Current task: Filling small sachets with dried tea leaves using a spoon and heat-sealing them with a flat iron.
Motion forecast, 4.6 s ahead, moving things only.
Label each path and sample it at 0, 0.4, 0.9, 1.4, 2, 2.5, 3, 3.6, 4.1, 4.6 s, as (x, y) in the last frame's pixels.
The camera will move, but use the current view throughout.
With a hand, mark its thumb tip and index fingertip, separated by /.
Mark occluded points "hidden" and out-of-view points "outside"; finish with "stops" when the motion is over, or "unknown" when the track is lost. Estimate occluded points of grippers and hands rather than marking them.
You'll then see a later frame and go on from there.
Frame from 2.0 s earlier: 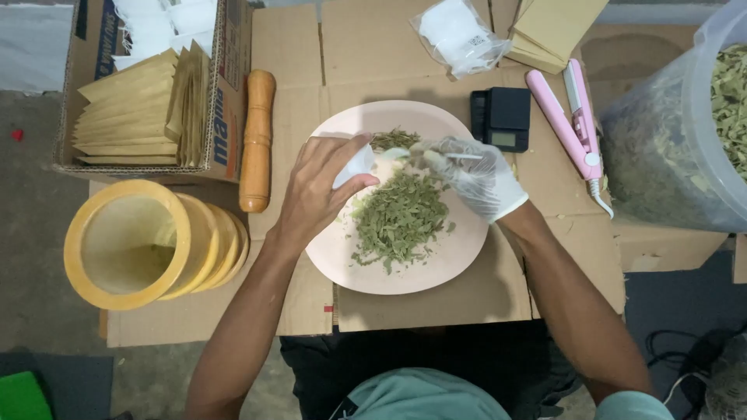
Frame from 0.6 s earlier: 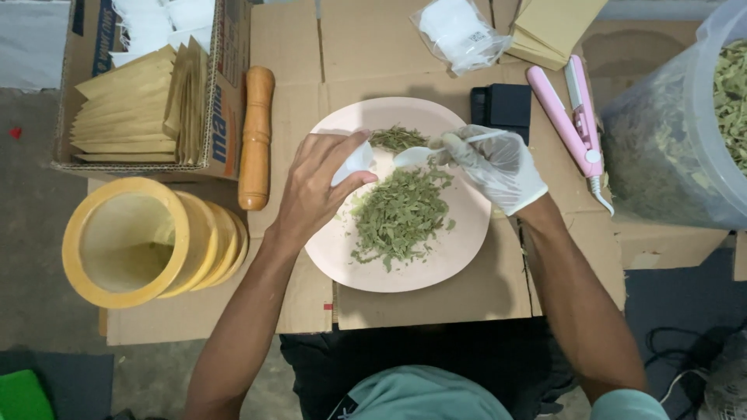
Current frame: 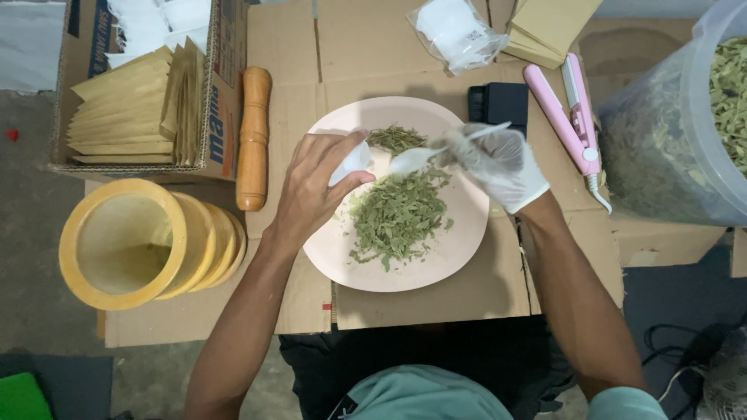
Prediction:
white plastic spoon: (430, 153) (459, 153) (445, 158) (434, 173) (449, 144) (411, 173) (414, 181) (415, 178) (418, 177) (424, 180)
small white tea sachet: (351, 163) (354, 164) (355, 165) (359, 167) (366, 172) (370, 177) (357, 164) stops
left hand: (375, 176)/(368, 133) (378, 178)/(370, 134) (380, 179)/(372, 137) (382, 182)/(373, 141) (390, 193)/(383, 142) (397, 195)/(391, 143) (382, 183)/(368, 136) (382, 183)/(370, 138) stops
right hand: (433, 138)/(434, 144) (465, 123)/(459, 148) (446, 133)/(445, 150) (436, 139)/(434, 159) (477, 107)/(458, 128) (429, 150)/(426, 159) (418, 160)/(419, 164) (411, 149)/(416, 170) (411, 147)/(419, 168) (419, 147)/(424, 169)

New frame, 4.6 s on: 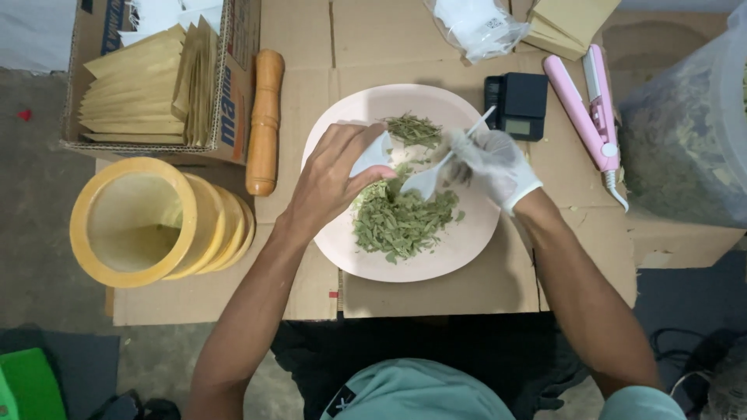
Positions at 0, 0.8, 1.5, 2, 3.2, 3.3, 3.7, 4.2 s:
white plastic spoon: (437, 170) (446, 145) (446, 161) (452, 159) (457, 155) (445, 159) (450, 157) (455, 146)
small white tea sachet: (372, 154) (385, 163) (395, 165) (399, 166) (388, 163) stops
left hand: (398, 171)/(387, 127) (409, 184)/(400, 138) (411, 188)/(407, 136) (412, 187)/(412, 134) (406, 181)/(403, 136) stops
right hand: (433, 136)/(437, 160) (471, 117)/(458, 128) (417, 166)/(416, 158) (417, 167)/(415, 163) (488, 150)/(468, 154) (463, 148)/(452, 158) (467, 143)/(456, 150) (481, 132)/(467, 139)

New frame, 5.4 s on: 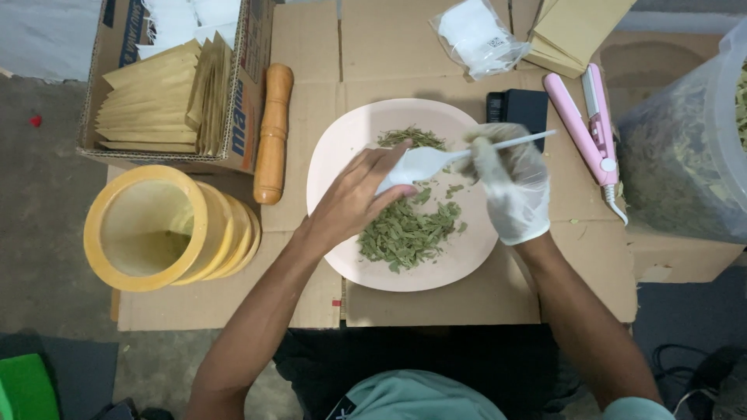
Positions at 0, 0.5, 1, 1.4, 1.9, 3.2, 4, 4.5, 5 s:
white plastic spoon: (448, 156) (431, 158) (419, 186) (416, 198) (455, 156) (443, 164) (424, 203) (481, 181) (452, 178)
small white tea sachet: (396, 174) (368, 155) (364, 159) (370, 164) (376, 168) (387, 174) (376, 166) stops
left hand: (414, 192)/(413, 146) (387, 172)/(381, 135) (384, 176)/(378, 131) (388, 177)/(385, 140) (395, 186)/(388, 141) (406, 188)/(402, 147) (392, 181)/(387, 144) stops
right hand: (474, 141)/(466, 135) (439, 144)/(434, 155) (430, 174)/(431, 177) (425, 172)/(424, 175) (485, 125)/(476, 129) (472, 159)/(462, 161) (421, 192)/(416, 195) (470, 140)/(469, 145) (465, 145)/(455, 156)

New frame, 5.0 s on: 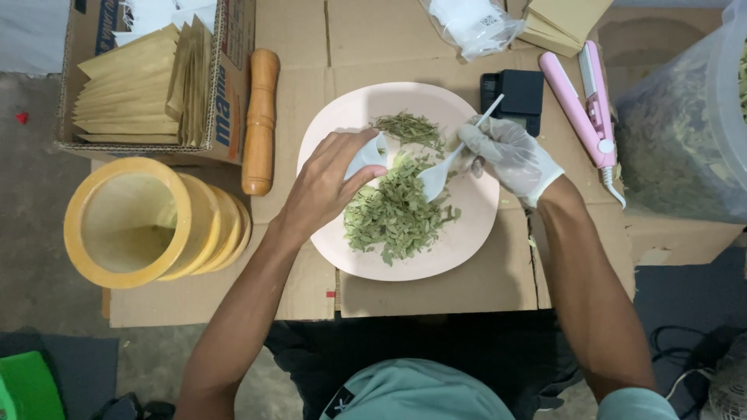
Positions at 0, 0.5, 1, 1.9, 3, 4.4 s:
white plastic spoon: (446, 165) (462, 134) (429, 150) (426, 152) (427, 148) (458, 125)
left hand: (385, 171)/(382, 132) (396, 177)/(393, 136) (400, 179)/(397, 138) (399, 177)/(395, 134) (385, 171)/(381, 131) (388, 172)/(384, 132)
right hand: (458, 129)/(448, 141) (495, 100)/(475, 111) (441, 138)/(440, 136) (490, 116)/(471, 126) (444, 131)/(438, 128) (496, 98)/(479, 100)

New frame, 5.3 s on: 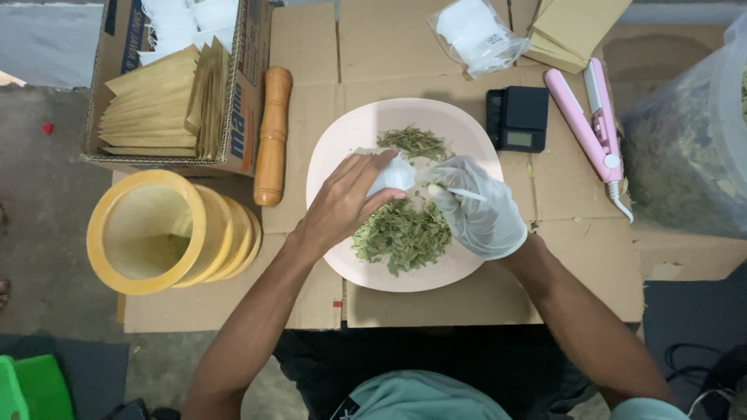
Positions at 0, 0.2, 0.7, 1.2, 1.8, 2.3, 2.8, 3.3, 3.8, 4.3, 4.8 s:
white plastic spoon: (432, 186) (425, 183) (436, 169) (424, 169) (423, 192) (455, 155) (437, 167) (423, 174) (473, 151) (480, 152) (445, 189)
small white tea sachet: (391, 176) (393, 174) (386, 174) (375, 170) (376, 168) (376, 170) (387, 178) (385, 172) (377, 168) stops
left hand: (405, 194)/(401, 149) (405, 190)/(400, 153) (403, 192)/(396, 149) (393, 185)/(388, 145) (394, 186)/(386, 144) (395, 187)/(389, 145) (408, 195)/(401, 158) (402, 191)/(396, 147) (391, 186)/(385, 147) (393, 184)/(388, 144) (396, 187)/(391, 145)
right hand: (432, 179)/(433, 175) (429, 184)/(442, 184) (453, 162)/(449, 157) (418, 164)/(418, 164) (436, 175)/(432, 173) (488, 127)/(476, 130) (445, 161)/(437, 159) (455, 165)/(461, 145) (498, 147)/(495, 134) (510, 126)/(495, 129) (462, 156)/(458, 155)

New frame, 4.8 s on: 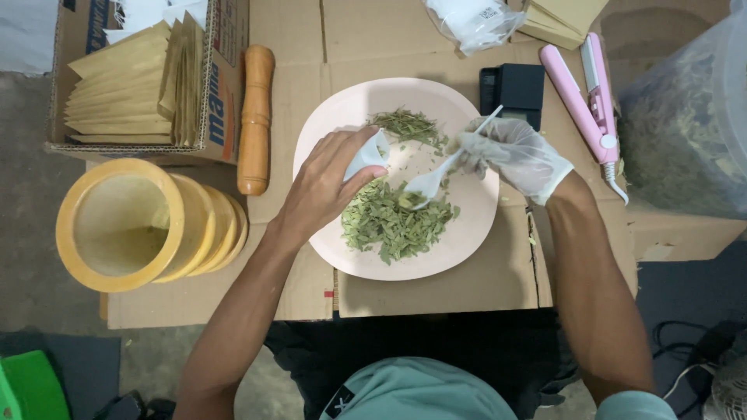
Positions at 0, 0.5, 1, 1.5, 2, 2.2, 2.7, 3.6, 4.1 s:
white plastic spoon: (439, 173) (451, 132) (425, 160) (418, 160) (443, 153) (403, 179) (418, 184) (427, 167) (449, 131)
small white tea sachet: (368, 155) (376, 161) (383, 165) (377, 160) (364, 148) (360, 148) (363, 150) stops
left hand: (387, 171)/(381, 127) (396, 178)/(391, 133) (401, 184)/(397, 136) (394, 179)/(389, 131) (383, 167)/(376, 123) (377, 165)/(371, 122) (381, 167)/(374, 124) stops
right hand: (456, 138)/(451, 137) (490, 100)/(477, 106) (436, 158)/(423, 150) (433, 161)/(425, 155) (476, 123)/(466, 130) (454, 130)/(448, 133) (455, 129)/(452, 124) (436, 134)/(431, 132) (492, 97)/(470, 104)

